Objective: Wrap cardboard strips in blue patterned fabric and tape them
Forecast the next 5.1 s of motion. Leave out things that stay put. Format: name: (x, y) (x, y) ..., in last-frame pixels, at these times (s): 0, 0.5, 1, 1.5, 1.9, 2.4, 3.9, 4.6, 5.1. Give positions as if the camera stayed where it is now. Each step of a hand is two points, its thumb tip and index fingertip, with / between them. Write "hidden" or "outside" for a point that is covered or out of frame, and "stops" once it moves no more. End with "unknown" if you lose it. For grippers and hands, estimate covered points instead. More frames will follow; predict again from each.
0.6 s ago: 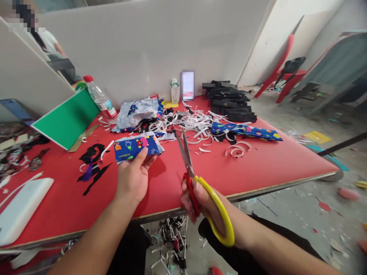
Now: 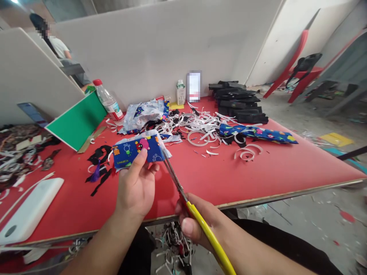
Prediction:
scissors with yellow and red handles: (186, 200) (190, 196) (188, 195) (186, 193) (188, 191) (192, 186) (210, 143) (181, 130) (177, 130)
cardboard strip wrapped in blue patterned fabric: (138, 151) (144, 154) (147, 156) (148, 157) (152, 157) (155, 159) (187, 162) (166, 143) (157, 138)
left hand: (147, 146)/(141, 144) (156, 150)/(148, 146) (155, 151)/(148, 148) (157, 153)/(149, 148) (160, 155)/(152, 150) (165, 158)/(156, 151) (183, 155)/(184, 159) (169, 148)/(168, 147) (161, 140)/(161, 145)
right hand: (176, 225)/(179, 222) (181, 199)/(182, 213) (173, 204)/(181, 214) (182, 206)/(182, 216) (180, 201)/(181, 212) (187, 191)/(184, 205) (187, 148)/(190, 157) (164, 136)/(171, 146) (160, 144)/(171, 148)

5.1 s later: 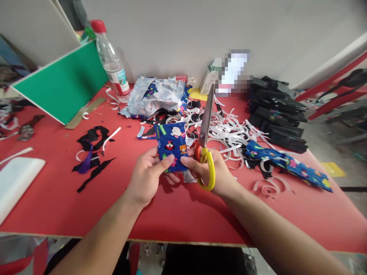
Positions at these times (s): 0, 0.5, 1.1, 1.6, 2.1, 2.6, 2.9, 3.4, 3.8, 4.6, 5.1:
scissors with yellow and red handles: (204, 145) (192, 162) (183, 171) (184, 170) (182, 169) (182, 170) (182, 170) (183, 173) (184, 172) (180, 173) (180, 173)
cardboard strip wrapped in blue patterned fabric: (172, 147) (143, 133) (127, 132) (130, 133) (130, 132) (133, 133) (131, 139) (136, 141) (142, 145) (141, 148) (145, 151)
left hand: (179, 154)/(175, 155) (155, 141)/(155, 135) (144, 140)/(146, 136) (149, 139)/(146, 138) (150, 139)/(148, 139) (153, 142)/(151, 140) (147, 140)/(147, 139) (147, 142)/(149, 142) (156, 146)/(159, 149) (142, 143)/(147, 142) (148, 146)/(152, 149)
right hand: (177, 161)/(186, 163) (180, 176)/(186, 177) (171, 190)/(183, 184) (169, 184)/(184, 188) (167, 182)/(187, 190) (164, 183)/(182, 189) (166, 185)/(183, 188) (164, 184)/(184, 191) (166, 185)/(178, 186) (164, 191)/(173, 184) (162, 184)/(179, 191)

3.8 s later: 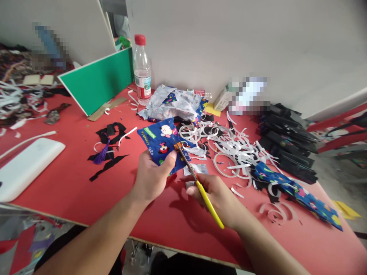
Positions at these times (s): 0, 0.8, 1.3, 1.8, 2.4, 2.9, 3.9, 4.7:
scissors with yellow and red handles: (196, 180) (192, 180) (192, 180) (190, 181) (190, 181) (191, 180) (190, 177) (213, 161)
cardboard strip wrapped in blue patterned fabric: (162, 146) (160, 148) (164, 152) (162, 156) (165, 161) (169, 164) (170, 163) (173, 158)
left hand: (177, 149)/(177, 152) (164, 144)/(167, 144) (168, 148)/(170, 151) (165, 144)/(170, 145) (169, 148)/(173, 148) (174, 151)/(180, 152) (174, 148)/(177, 146) (174, 142)/(176, 145)
right hand: (178, 188)/(186, 192) (176, 193)/(181, 189) (174, 187)/(187, 198) (173, 193)/(186, 194) (173, 188)/(189, 196) (172, 188)/(185, 196) (174, 185)/(187, 193) (193, 169)/(196, 167)

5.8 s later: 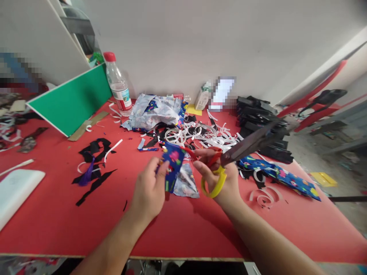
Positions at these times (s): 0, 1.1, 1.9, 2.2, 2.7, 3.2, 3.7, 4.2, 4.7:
scissors with yellow and red handles: (222, 160) (186, 178) (185, 178) (186, 178) (182, 181) stops
cardboard strip wrapped in blue patterned fabric: (173, 165) (137, 145) (144, 152) (147, 152) (143, 157) (147, 159) (149, 164) (147, 166) (151, 167)
left hand: (168, 162)/(166, 173) (159, 155)/(153, 148) (163, 158)/(165, 159) (165, 158)/(169, 158) (145, 152)/(157, 153) (149, 152)/(153, 153) (158, 156)/(162, 154) (150, 150)/(157, 153) (154, 152)/(160, 151)
right hand: (192, 161)/(193, 159) (173, 186)/(192, 187) (170, 188)/(182, 190) (170, 187)/(183, 192) (167, 195)/(183, 194) (168, 191)/(183, 197) (170, 194)/(181, 192) (169, 192)/(183, 195) (168, 190)/(181, 197)

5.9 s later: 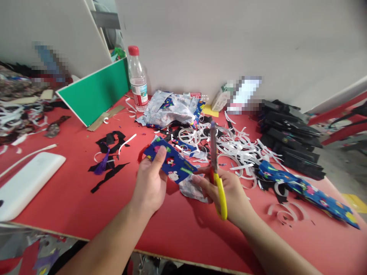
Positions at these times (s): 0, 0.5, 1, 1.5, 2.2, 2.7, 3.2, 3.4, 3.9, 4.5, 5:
scissors with yellow and red handles: (215, 172) (223, 168) (202, 177) (202, 174) (206, 169) (204, 175) (203, 180) (203, 179) (203, 180) (200, 182) (202, 178)
cardboard strip wrapped in blue patterned fabric: (170, 160) (169, 159) (151, 154) (148, 155) (151, 154) (145, 150) (149, 146) (149, 146) (152, 148) (156, 152) (164, 155)
left hand: (169, 147)/(172, 151) (193, 163)/(189, 163) (179, 155)/(174, 143) (179, 155)/(175, 152) (180, 154)/(178, 153) (177, 156)/(173, 152) (180, 161)/(173, 163) (180, 160)/(173, 162) (181, 162)/(178, 154) (170, 152)/(167, 157) (181, 159)/(177, 162)
right hand: (189, 175)/(192, 179) (197, 169)/(198, 174) (184, 186)/(205, 188) (191, 178)/(211, 185) (193, 175)/(213, 185) (194, 182)/(213, 185) (190, 187)/(212, 191) (189, 183)/(213, 191) (188, 188)/(213, 191) (185, 191)/(207, 194) (187, 185)/(210, 190)

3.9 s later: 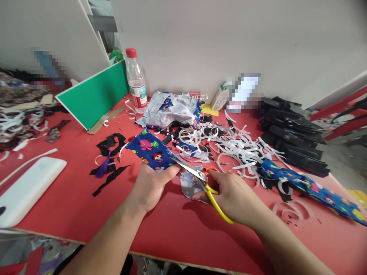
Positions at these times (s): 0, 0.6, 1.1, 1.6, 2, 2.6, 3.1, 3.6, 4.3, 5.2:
cardboard strip wrapped in blue patterned fabric: (152, 150) (157, 154) (165, 156) (166, 156) (168, 158) (174, 161) (174, 163) (175, 163) (172, 161) (161, 159)
left hand: (182, 163)/(179, 155) (170, 154)/(168, 159) (182, 160)/(178, 163) (183, 159)/(178, 160) (187, 163)/(182, 161) (193, 167)/(188, 166) (193, 168)/(188, 166) (192, 168)/(188, 168) (188, 165)/(184, 165) (175, 158)/(175, 159)
right hand: (190, 189)/(215, 191) (187, 193)/(210, 194) (189, 186)/(212, 191) (190, 184)/(212, 190) (189, 184)/(212, 191) (188, 184)/(210, 191) (188, 185)/(210, 189) (189, 181)/(209, 190) (190, 181)/(211, 190) (188, 195)/(209, 191)

